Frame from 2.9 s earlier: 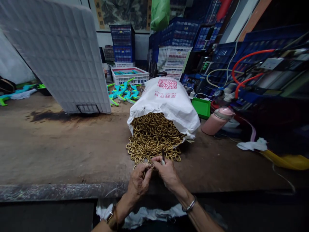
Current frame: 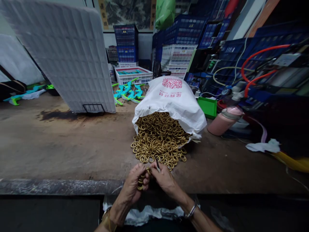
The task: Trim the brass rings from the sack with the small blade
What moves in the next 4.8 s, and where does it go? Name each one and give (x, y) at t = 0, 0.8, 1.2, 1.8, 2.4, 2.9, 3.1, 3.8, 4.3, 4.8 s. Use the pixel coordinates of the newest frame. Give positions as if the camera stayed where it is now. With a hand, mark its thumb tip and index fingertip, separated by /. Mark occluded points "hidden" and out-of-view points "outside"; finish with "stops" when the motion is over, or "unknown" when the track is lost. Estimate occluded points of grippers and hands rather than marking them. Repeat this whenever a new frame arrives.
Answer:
small blade with white handle: (158, 166) (157, 165) (159, 165) (158, 166) (154, 169) (154, 167) (151, 168) (141, 166) (155, 167) (158, 171)
handful of brass rings: (141, 182) (138, 175) (139, 175) (142, 185) (142, 184) (138, 203) (130, 224) hidden hidden hidden
brass ring: (149, 170) (147, 174) (148, 174) (148, 171) (148, 170) (149, 191) (140, 210) hidden hidden hidden
brass ring: hidden hidden hidden hidden hidden (141, 168) (141, 168) (144, 172) (146, 176) (146, 178)
left hand: (146, 165)/(145, 169) (147, 168)/(146, 172) (149, 169)/(148, 171) (148, 168)/(146, 172) (146, 167)/(145, 170) (146, 186)/(145, 191) (138, 202)/(137, 210) (137, 197)/(135, 198) (142, 193)/(142, 198) (148, 181)/(150, 186)
right hand: (149, 167)/(150, 173) (149, 164)/(150, 171) (149, 165)/(151, 170) (148, 168)/(152, 172) (156, 173)/(150, 172) (160, 174)/(155, 168) (154, 172)/(149, 169) (144, 169)/(143, 165) (146, 174)/(149, 174) (149, 174)/(151, 179)

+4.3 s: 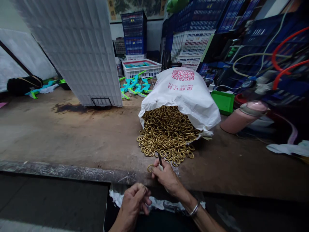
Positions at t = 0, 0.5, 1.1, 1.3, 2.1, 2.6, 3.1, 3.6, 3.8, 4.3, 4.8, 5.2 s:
small blade with white handle: (160, 162) (163, 165) (159, 167) (163, 171) (155, 173) (165, 162) (162, 167) (163, 162) (163, 160) (167, 162) (157, 170) (158, 158)
brass ring: (151, 169) (151, 171) (153, 176) (154, 175) (153, 184) (152, 178) hidden hidden hidden hidden hidden hidden
brass ring: hidden (169, 162) (169, 162) (169, 162) (169, 162) (162, 166) (158, 169) (156, 165) (156, 164) (156, 165) (152, 167) hidden
left hand: (147, 185)/(147, 190) (153, 174)/(155, 179) (155, 175)/(154, 182) (153, 175)/(152, 180) (154, 185)/(152, 192) (152, 173)/(153, 175) (153, 167)/(153, 170) (156, 164)/(153, 172) (155, 164)/(155, 173) (154, 165)/(153, 170) (152, 165)/(150, 172) (151, 168)/(153, 174)
right hand: (151, 167)/(154, 167) (154, 168)/(156, 172) (153, 170)/(155, 175) (157, 169)/(156, 175) (166, 178)/(159, 173) (170, 166)/(169, 160) (162, 168)/(160, 167) (155, 160)/(156, 164) (156, 159)/(157, 166) (160, 161)/(158, 166) (164, 177)/(156, 172) (164, 162)/(160, 157)

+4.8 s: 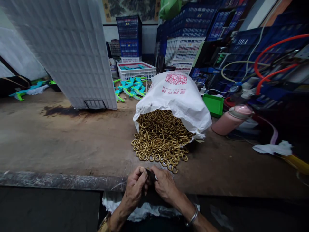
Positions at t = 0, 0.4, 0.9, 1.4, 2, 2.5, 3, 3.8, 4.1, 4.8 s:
small blade with white handle: (152, 175) (153, 162) (150, 158) (151, 168) (154, 164) (152, 167) (147, 173) (150, 165) (150, 165) (142, 158)
handful of brass rings: hidden (141, 188) (137, 183) hidden hidden hidden hidden hidden (132, 194) (129, 187)
brass ring: hidden hidden hidden (146, 169) (146, 170) (146, 171) (141, 172) (138, 171) (139, 173) hidden
left hand: (146, 170)/(145, 178) (145, 174)/(147, 180) (139, 171)/(141, 173) (147, 169)/(147, 172) (145, 169)/(145, 176) (144, 169)/(143, 175) (144, 169)/(142, 174) (136, 173)/(138, 179) (138, 174)/(141, 180) (132, 174)/(133, 180)
right hand: (159, 182)/(150, 177) (159, 166)/(155, 161) (155, 161)/(153, 157) (150, 170)/(147, 169) (147, 166)/(148, 172) (149, 168)/(147, 173) (154, 179)/(148, 175) (143, 166)/(141, 175) (142, 169)/(142, 174) (147, 163)/(142, 153)

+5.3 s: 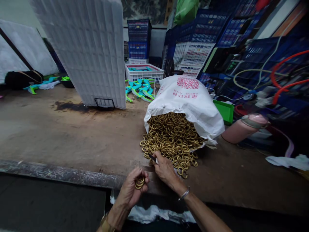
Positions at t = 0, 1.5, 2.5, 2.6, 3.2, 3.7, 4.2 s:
small blade with white handle: (153, 158) (166, 156) (163, 158) (163, 159) (162, 158) (161, 160) (161, 163)
left hand: (142, 167)/(142, 174) (155, 164)/(154, 164) (150, 159)/(147, 164) (150, 159)/(147, 162) (150, 162)/(146, 163) (152, 163)/(147, 164) (151, 162)/(151, 165)
right hand: (157, 162)/(153, 159) (159, 157)/(160, 164) (159, 156)/(156, 160) (156, 158)/(152, 157) (152, 161)/(149, 161) (155, 159)/(156, 165) (153, 162)/(155, 168)

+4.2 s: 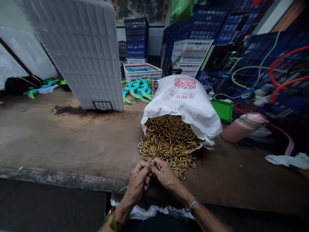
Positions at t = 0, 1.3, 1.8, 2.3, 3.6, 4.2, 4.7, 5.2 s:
small blade with white handle: (158, 166) (158, 164) (150, 162) (152, 167) (152, 170) (155, 165) (148, 165) (160, 162)
handful of brass rings: hidden (141, 187) (135, 179) hidden hidden (143, 187) (134, 180) (143, 181)
brass ring: (149, 168) (149, 177) hidden hidden hidden hidden hidden hidden
left hand: (148, 165)/(148, 168) (147, 174)/(145, 177) (138, 171)/(140, 169) (147, 166)/(147, 170) (149, 170)/(149, 175) (146, 173)/(147, 178) (136, 167)/(140, 167) (148, 165)/(148, 166)
right hand: (149, 165)/(152, 170) (164, 170)/(158, 167) (156, 166)/(153, 163) (154, 171)/(150, 168) (159, 176)/(151, 170) (162, 171)/(157, 167) (157, 167)/(153, 163) (153, 166)/(155, 171)

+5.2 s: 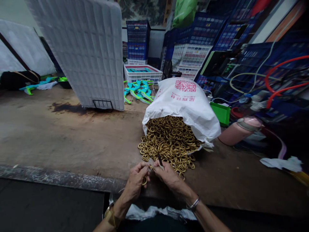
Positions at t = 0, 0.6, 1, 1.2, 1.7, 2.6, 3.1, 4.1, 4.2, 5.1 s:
small blade with white handle: (161, 162) (159, 163) (160, 164) (156, 167) (153, 168) (146, 160) (150, 164) (168, 169) (168, 169) (155, 174)
handful of brass rings: (144, 181) (144, 186) (145, 186) (145, 186) (144, 193) hidden hidden hidden hidden hidden
brass ring: hidden hidden hidden hidden hidden hidden hidden (159, 175) (160, 175) (154, 179)
left hand: (149, 166)/(149, 167) (150, 167)/(149, 174) (151, 169)/(150, 176) (150, 167)/(149, 174) (150, 173)/(149, 181) (142, 198)/(141, 197) unknown
right hand: (154, 167)/(156, 171) (153, 164)/(155, 172) (154, 163)/(153, 170) (157, 170)/(153, 171) (161, 174)/(155, 169) (153, 164)/(150, 159) (159, 169)/(152, 164) (161, 172)/(162, 177) (161, 172)/(162, 178) (164, 180)/(159, 175)

